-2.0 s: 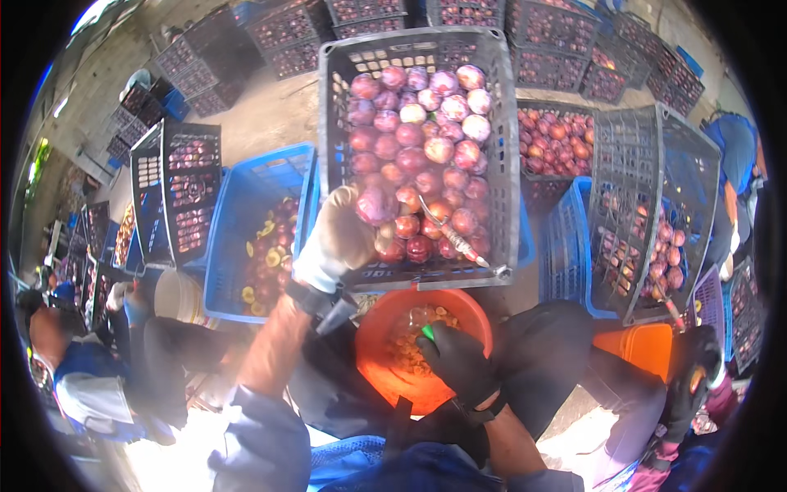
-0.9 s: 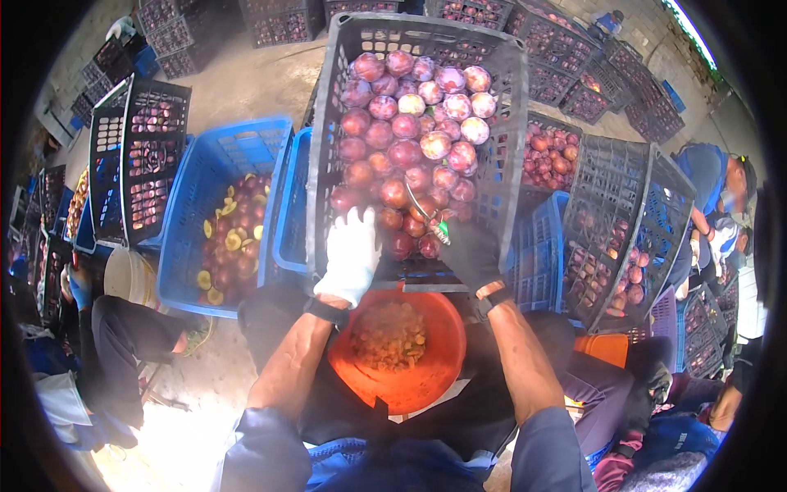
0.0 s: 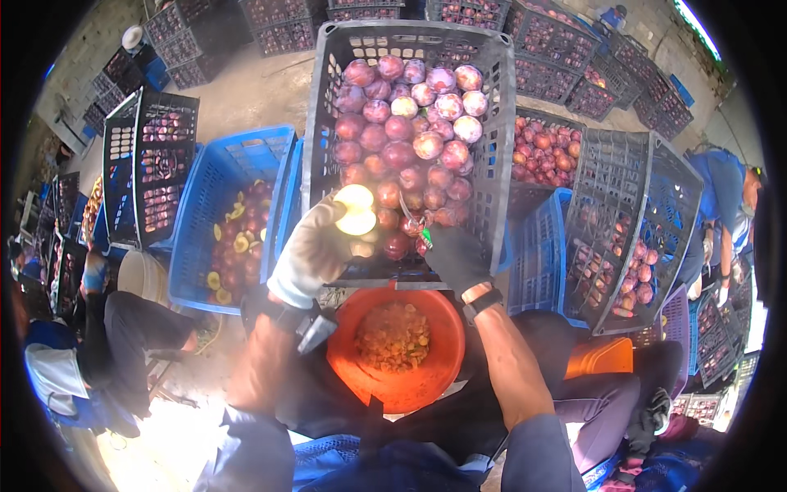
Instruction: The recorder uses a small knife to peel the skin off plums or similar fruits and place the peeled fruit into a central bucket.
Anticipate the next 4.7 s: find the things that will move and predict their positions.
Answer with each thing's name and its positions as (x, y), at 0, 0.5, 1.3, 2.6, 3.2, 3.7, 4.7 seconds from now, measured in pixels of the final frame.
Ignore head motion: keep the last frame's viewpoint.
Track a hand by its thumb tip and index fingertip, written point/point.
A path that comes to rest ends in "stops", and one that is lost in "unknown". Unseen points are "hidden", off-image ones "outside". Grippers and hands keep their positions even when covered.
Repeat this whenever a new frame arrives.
green-handled pitting tool: (427, 236) (441, 218) (452, 226) stops
red-handled curved knife: (416, 226) (435, 238) hidden hidden (417, 253) (416, 250) (415, 245)
yellow-fleshed plum half: (355, 221) (327, 237) (306, 237) (358, 249) (376, 245) (317, 227) (327, 234)
yellow-fleshed plum half: (353, 198) (342, 216) (330, 217) (419, 240) (205, 255) hidden hidden
left hand: (337, 204)/(363, 195) (298, 220)/(330, 204) (283, 214)/(309, 210) (342, 224)/(370, 224) (346, 229)/(373, 232) (287, 213)/(319, 201) (302, 215)/(334, 210)
right hand: (432, 245)/(438, 240) (448, 225)/(455, 218) (414, 221)/(411, 215) (469, 253)/(455, 228) (350, 153)/(338, 148) (434, 244)/(442, 239) (420, 247)/(428, 247)

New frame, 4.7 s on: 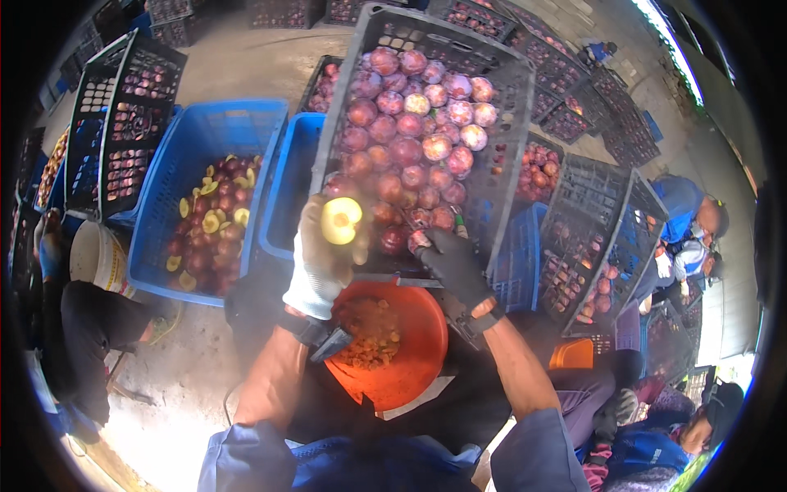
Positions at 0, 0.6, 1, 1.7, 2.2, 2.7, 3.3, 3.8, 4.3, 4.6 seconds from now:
green-handled pitting tool: (461, 226) (461, 226) (461, 221) (440, 262) (413, 310) (455, 368) (430, 367) (406, 359) (399, 359) (411, 361)
red-handled curved knife: (421, 242) (408, 228) (408, 250) stops
yellow-fleshed plum half: (341, 220) (356, 221) (350, 221) (304, 210) (378, 295) (376, 328) (395, 334) (398, 343) (396, 334) (393, 325)
left hand: (315, 196)/(351, 196) (336, 195)/(373, 195) (330, 196)/(366, 194) (278, 189)/(317, 181) (366, 266)/(393, 271) (356, 298)/(391, 306) (361, 305)/(402, 303) (374, 323)/(404, 313) (378, 315)/(395, 310) (377, 314)/(394, 302)
right hand: (425, 244)/(431, 245) (416, 237)/(419, 243) (428, 242)/(437, 243) (466, 226)/(469, 218) (433, 337)/(437, 316) (436, 376)/(428, 354) (412, 371)/(425, 355) (395, 372)/(409, 360) (389, 375)/(395, 367) (389, 370)/(394, 368)

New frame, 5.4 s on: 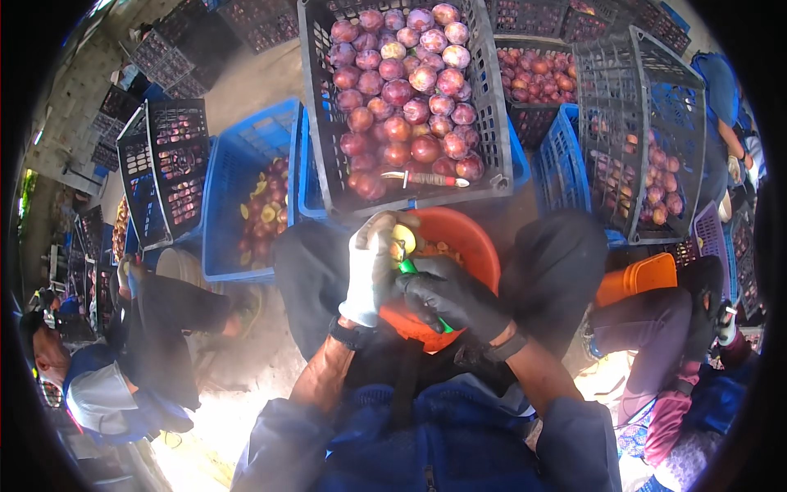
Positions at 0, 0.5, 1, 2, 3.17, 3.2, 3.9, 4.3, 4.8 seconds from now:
green-handled pitting tool: (408, 267) (439, 287) (440, 229) (467, 239) (454, 248) (456, 246) (460, 237) (470, 171) (420, 164)
yellow-fleshed plum half: (401, 242) (390, 220) (406, 262) hidden hidden hidden hidden hidden hidden
yellow-fleshed plum half: hidden hidden hidden hidden hidden hidden hidden (422, 144) (384, 165)
yellow-fleshed plum half: hidden hidden hidden hidden hidden hidden hidden (432, 147) (400, 157)
left hand: (386, 215)/(415, 226) (371, 197)/(401, 198) (382, 235)/(405, 234) (535, 313)/(571, 285) (381, 193)/(361, 177) (382, 194)/(363, 175) (428, 158)/(426, 136) (425, 162)/(420, 129) (374, 168)/(391, 141)
right hand: (403, 283)/(407, 295) (443, 293)/(442, 282) (423, 242)/(430, 234) (453, 253)/(458, 260) (444, 262)/(449, 254) (445, 262)/(451, 252) (448, 248)/(454, 255) (458, 184)/(460, 189) (393, 169)/(393, 133)

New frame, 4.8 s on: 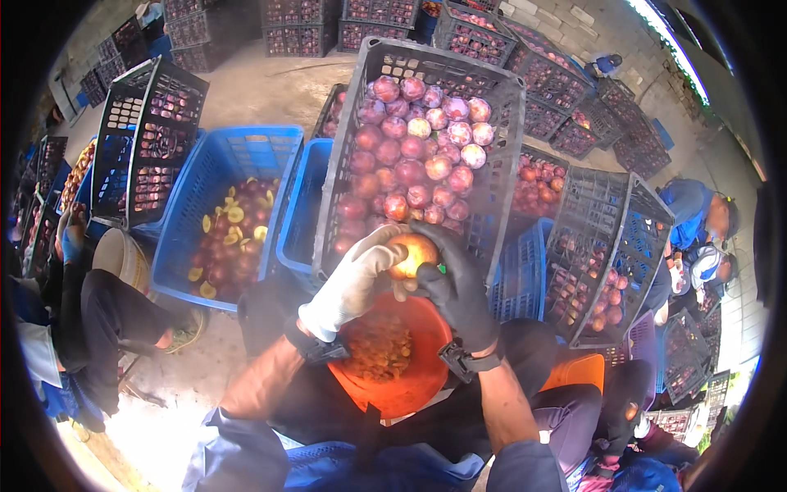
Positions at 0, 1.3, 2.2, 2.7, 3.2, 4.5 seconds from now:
yellow-fleshed plum half: (403, 256) (390, 253) (383, 277) (370, 271) (360, 266) (342, 294)
yellow-fleshed plum half: (422, 253) hidden (407, 242) (427, 245) hidden (416, 237)
left hand: (395, 257)/(411, 230) (391, 258)/(393, 248) (369, 247)/(389, 254) (356, 240)/(382, 252) (342, 237)/(374, 246) (341, 306)/(349, 257)
right hand: (415, 266)/(423, 229) (399, 261)/(402, 249) (399, 233)/(397, 221) (437, 225)/(419, 223) (400, 236)/(395, 223) (414, 344)/(409, 338)

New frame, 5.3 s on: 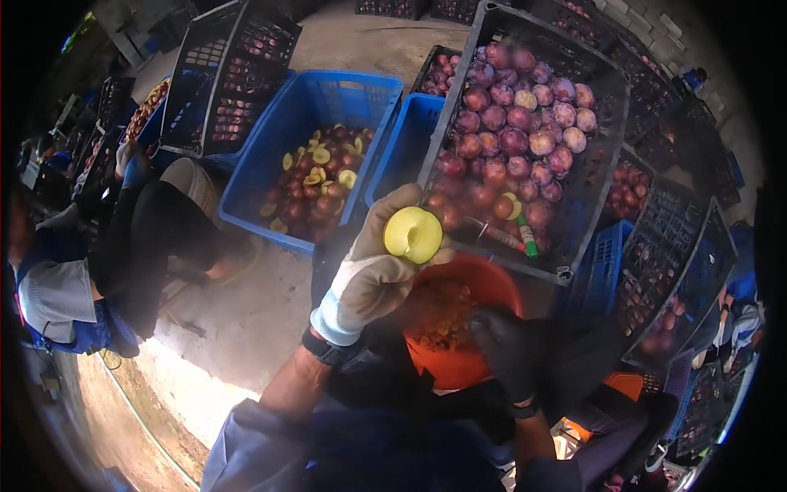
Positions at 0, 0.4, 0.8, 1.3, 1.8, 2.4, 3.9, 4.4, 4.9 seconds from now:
green-handled pitting tool: (526, 235) (526, 235) (526, 235) (526, 235) (526, 235) (526, 235) (505, 210) (476, 220) (479, 214)
yellow-fleshed plum half: (413, 235) (455, 267) (448, 252) (483, 228) (506, 212) (494, 193) (461, 186) (463, 192) (467, 190)
left hand: (407, 275)/(415, 190) (456, 299)/(460, 227) (433, 273)/(447, 211) (437, 169)/(442, 130) (483, 198)/(488, 182) (497, 200)/(493, 174) (452, 162)/(475, 168) (461, 172)/(478, 177) (463, 161)/(473, 171)
right hand: (473, 326)/(472, 317) (454, 292)/(458, 276) (502, 275)/(508, 265) (520, 213)/(518, 198) (520, 225)/(510, 202) (530, 189)/(518, 184) (505, 226)/(508, 205) (475, 242)/(485, 227) (479, 228)/(476, 239)

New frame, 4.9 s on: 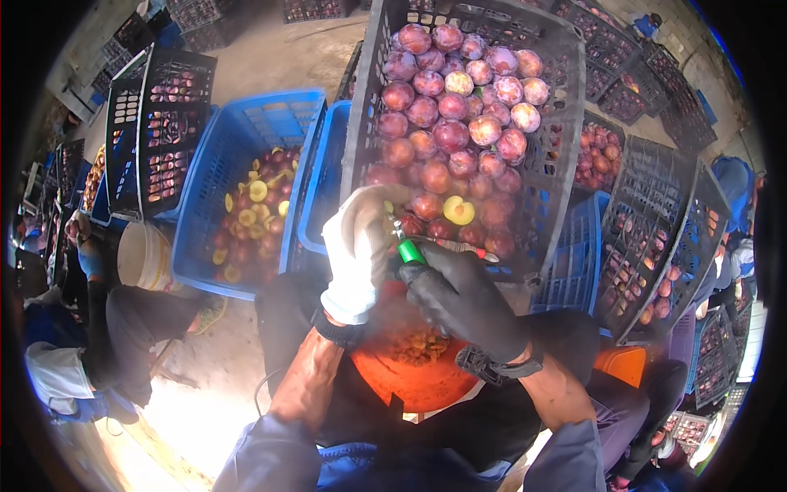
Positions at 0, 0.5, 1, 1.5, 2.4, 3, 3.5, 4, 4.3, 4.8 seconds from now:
green-handled pitting tool: (408, 251) (416, 245) (435, 338) (444, 343) (439, 355) (478, 337) (506, 289) (440, 304) (433, 310) (430, 320)
yellow-fleshed plum half: (389, 225) (407, 273) (423, 318) (373, 319) hidden hidden hidden hidden hidden hidden
yellow-fleshed plum half: (459, 210) (459, 210) (459, 210) (459, 210) (458, 211) (484, 216) (477, 293) (413, 292) (410, 295) (407, 306)
left hand: (373, 195)/(396, 197) (392, 209)/(395, 194) (423, 300)/(424, 287) (330, 280)/(394, 297) (454, 219)/(458, 196) (482, 236)/(489, 207) (463, 311)/(483, 261) (394, 265)/(431, 250) (401, 264)/(431, 257) (395, 274)/(430, 275)
right hand: (408, 272)/(409, 282) (430, 263)/(413, 291) (452, 337)/(422, 361) (453, 362)/(448, 366) (444, 374)/(448, 372) (476, 359)/(476, 348) (483, 316)/(486, 293) (429, 324)/(449, 288) (430, 328)/(446, 298) (425, 349)/(444, 331)

